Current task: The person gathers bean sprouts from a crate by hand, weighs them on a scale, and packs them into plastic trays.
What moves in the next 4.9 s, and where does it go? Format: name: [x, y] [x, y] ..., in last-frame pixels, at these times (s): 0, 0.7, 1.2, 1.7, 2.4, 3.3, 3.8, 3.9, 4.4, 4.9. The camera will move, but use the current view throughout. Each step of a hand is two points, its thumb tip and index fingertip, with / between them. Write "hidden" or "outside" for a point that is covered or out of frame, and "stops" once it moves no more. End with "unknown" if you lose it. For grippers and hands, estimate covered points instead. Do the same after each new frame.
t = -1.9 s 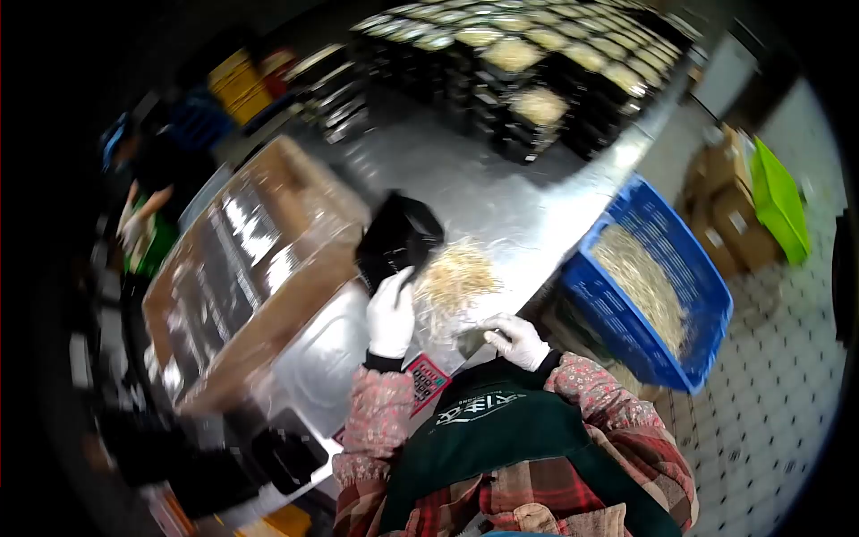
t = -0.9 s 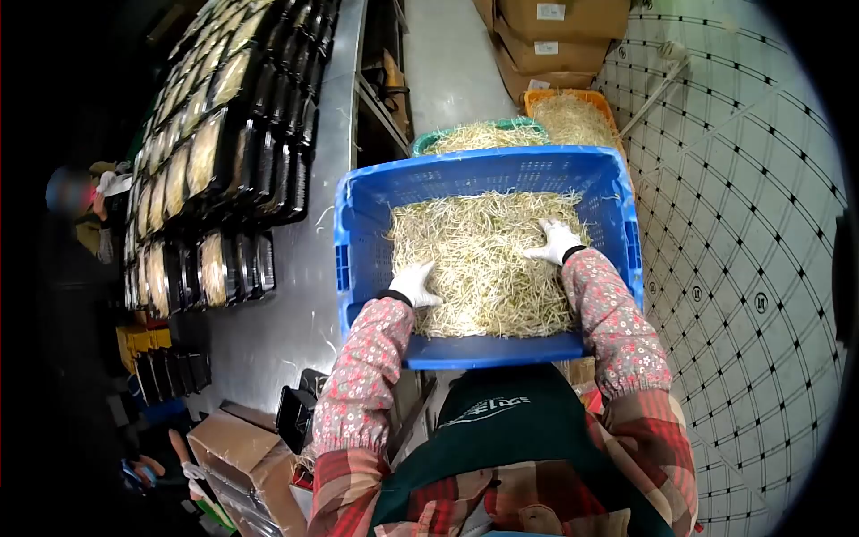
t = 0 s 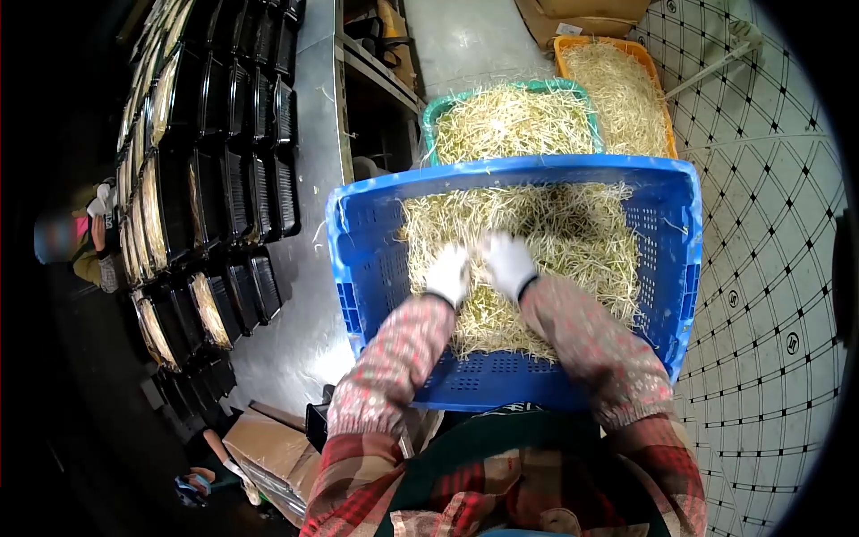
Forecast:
left hand: [468, 267]/[469, 254] [460, 367]/[462, 330] [462, 336]/[458, 309] [452, 321]/[443, 294] [438, 239]/[414, 217] [451, 340]/[453, 311] [476, 331]/[490, 275] [484, 312]/[490, 260] [476, 326]/[487, 304] [345, 413]/[333, 402]
right hand: [484, 268]/[483, 248] [511, 363]/[489, 336] [470, 336]/[462, 309] [522, 314]/[525, 276] [445, 236]/[440, 208] [540, 280]/[525, 251] [524, 338]/[511, 271] [524, 314]/[512, 261] [521, 300]/[518, 278] [505, 330]/[498, 261]

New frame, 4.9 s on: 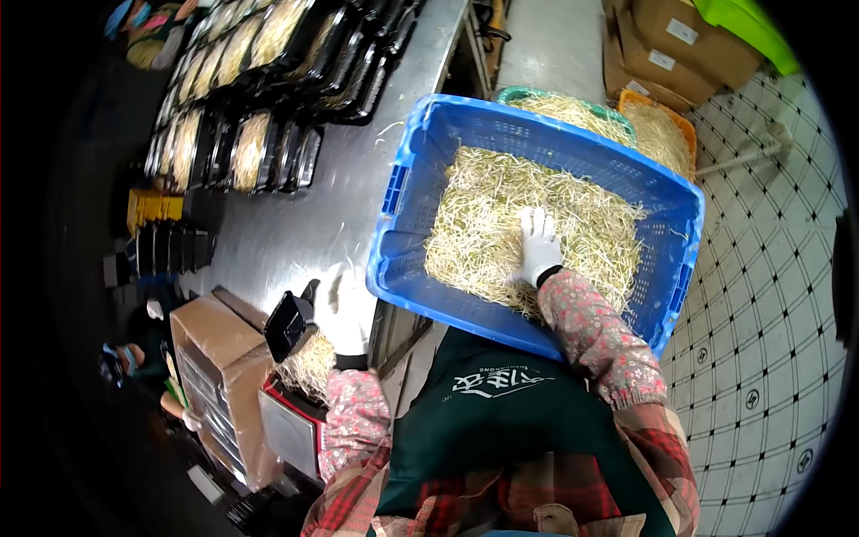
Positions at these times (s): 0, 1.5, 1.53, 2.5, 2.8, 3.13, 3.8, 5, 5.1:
black plastic tray: [285, 326] [265, 437] stops
pile of bean sprouts: [309, 365] [309, 365] [309, 365] [309, 365] [306, 356] [311, 345] [304, 366] stops
handful of bean sprouts: [517, 252] [274, 428] stops
left hand: [346, 283]/[337, 270] [283, 460]/[282, 453] [282, 462]/[282, 459] [269, 440]/[244, 427] [326, 384]/[281, 349] [309, 367]/[306, 361] [265, 341]/[249, 336] [320, 381]/[291, 366] [323, 390]/[292, 381]
right hand: [514, 276]/[532, 210] [252, 401]/[235, 381] [254, 401]/[232, 380] [253, 341]/[232, 302] [337, 371]/[285, 347] [309, 333]/[304, 325] [294, 252]/[289, 222] [302, 351]/[293, 334] [310, 355]/[296, 329]

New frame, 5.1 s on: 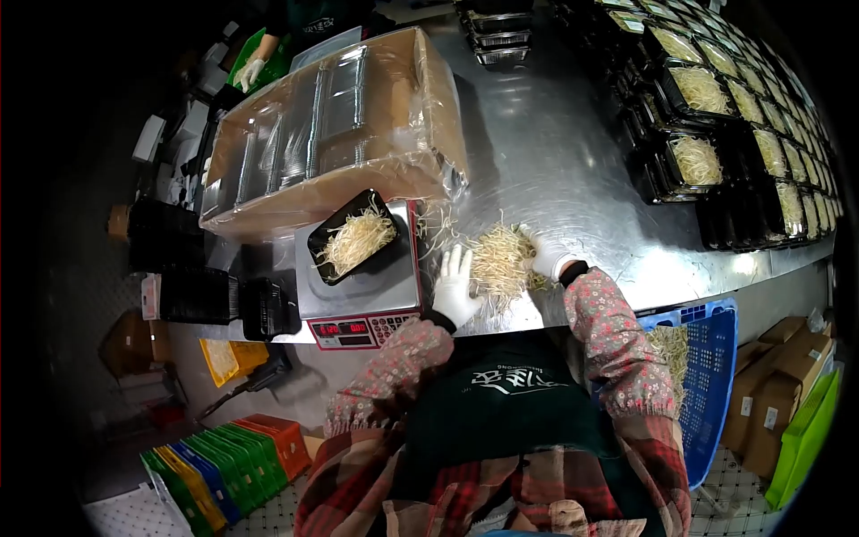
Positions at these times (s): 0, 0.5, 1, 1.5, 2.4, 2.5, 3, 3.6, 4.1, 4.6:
black plastic tray: [353, 238] [353, 238] [353, 238] [348, 244] [324, 272] [322, 272] [336, 249] stops
pile of bean sprouts: [499, 260] [482, 256] [350, 224] [346, 249] [336, 269] [334, 269] [350, 248] [341, 253] stops
left hand: [480, 296]/[467, 252] [492, 298]/[481, 271] [298, 260]/[295, 245] [339, 258]/[323, 237] [338, 281]/[324, 252] [337, 281]/[323, 253] [354, 258]/[337, 228] [368, 301]/[355, 287] [502, 313]/[482, 272] [516, 296]/[483, 244]
right hand: [519, 268]/[524, 232] [500, 270]/[499, 231] [374, 232]/[350, 195] [352, 268]/[328, 236] [370, 203]/[371, 189] [377, 240]/[368, 210] [422, 240]/[425, 224] [440, 291]/[436, 279] [477, 212]/[475, 195] [536, 315]/[554, 247]

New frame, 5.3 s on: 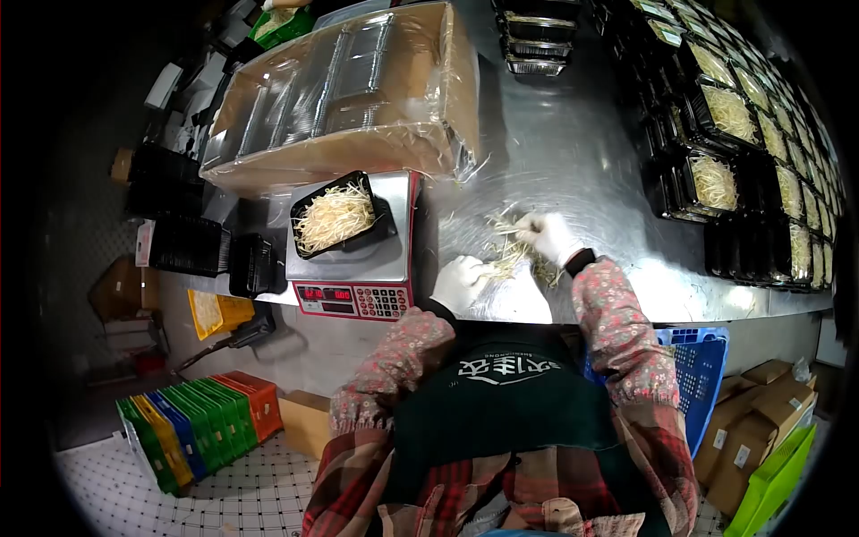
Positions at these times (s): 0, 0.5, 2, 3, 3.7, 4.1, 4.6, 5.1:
black plastic tray: [334, 215] [334, 215] [334, 215] [335, 215] [330, 237] [328, 236] [341, 223] [340, 223]
pile of bean sprouts: [334, 216] [334, 216] [334, 216] [339, 214] [343, 238] [342, 238] [350, 223] [339, 224]
left hand: [486, 279]/[490, 270] [488, 273]/[488, 251] [289, 282]/[285, 271] [306, 224]/[298, 200] [322, 232]/[326, 216] [318, 233]/[322, 213] [322, 216]/[312, 192] [258, 275]/[257, 272]
right hand: [519, 235]/[519, 230] [515, 269]/[514, 248] [453, 210]/[456, 204] [336, 189]/[330, 162] [358, 172]/[362, 159] [370, 171]/[398, 177] [431, 283]/[433, 261] [528, 277]/[527, 268]

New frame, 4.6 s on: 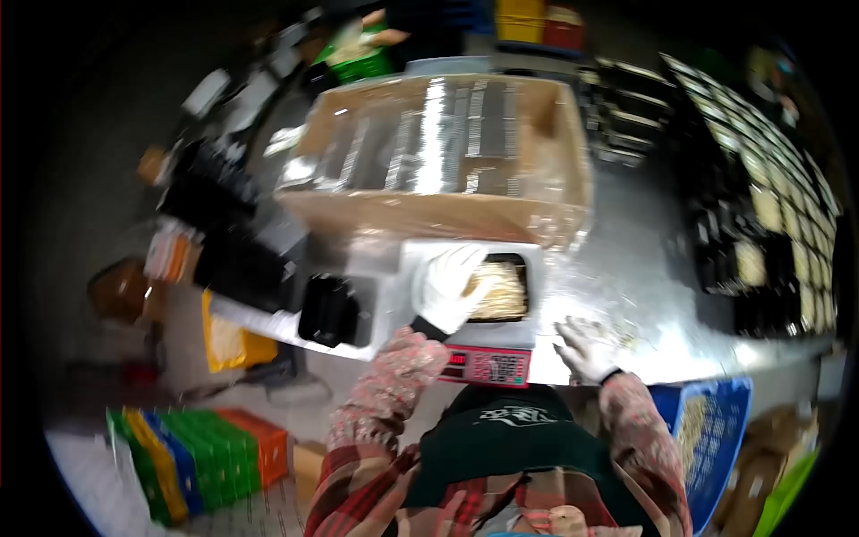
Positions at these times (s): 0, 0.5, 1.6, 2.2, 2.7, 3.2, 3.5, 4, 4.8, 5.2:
black plastic tray: [329, 310] [326, 309] [601, 291] stops
left hand: [488, 280]/[481, 252] [338, 324]/[334, 321] [698, 417]/[717, 391] [634, 455]/[645, 461] [672, 453]/[676, 455] [657, 429]/[667, 431] [686, 433]/[702, 422] [686, 440]/[696, 433] [666, 444]/[675, 440] [668, 419]/[678, 399]
right hand: [565, 351]/[562, 330] [622, 345]/[619, 338] [686, 512]/[689, 509] [640, 478]/[660, 465] [675, 468]/[678, 462] [667, 444]/[679, 436] [690, 444]/[696, 446] [688, 447]/[694, 448] [670, 440]/[678, 437] [671, 470]/[672, 478]

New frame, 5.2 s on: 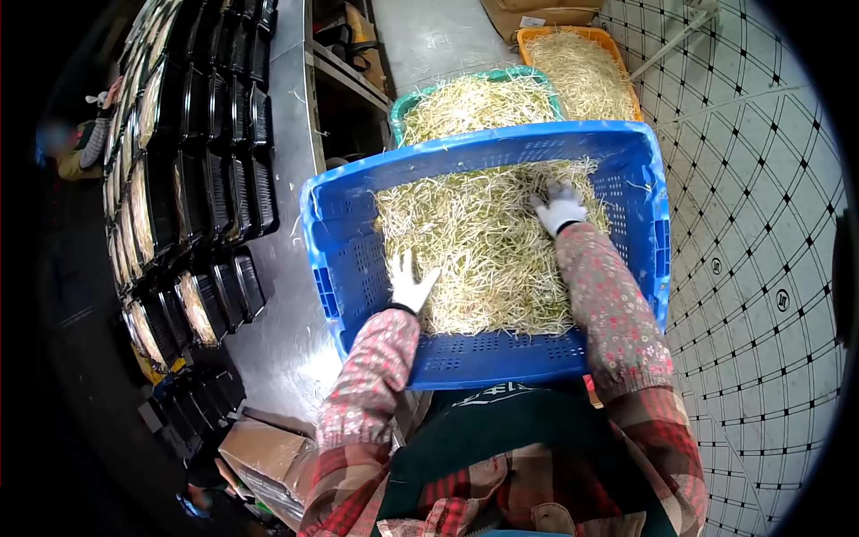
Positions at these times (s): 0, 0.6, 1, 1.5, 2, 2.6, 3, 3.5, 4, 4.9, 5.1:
left hand: [438, 272]/[410, 251] [471, 307]/[453, 258] [438, 291]/[425, 254] [442, 336]/[448, 300] [441, 298]/[428, 263] [428, 281]/[418, 265] [438, 311]/[430, 305] [454, 312]/[441, 283] [444, 301]/[429, 262] [443, 291]/[443, 262] [457, 314]/[444, 262]
right hand: [533, 200]/[550, 178] [478, 307]/[455, 263] [464, 268]/[452, 238] [494, 313]/[474, 285] [447, 290]/[436, 253] [495, 260]/[497, 227] [461, 279]/[440, 242] [462, 308]/[450, 272] [490, 267]/[474, 242] [468, 231]/[457, 202] [490, 274]/[470, 210]

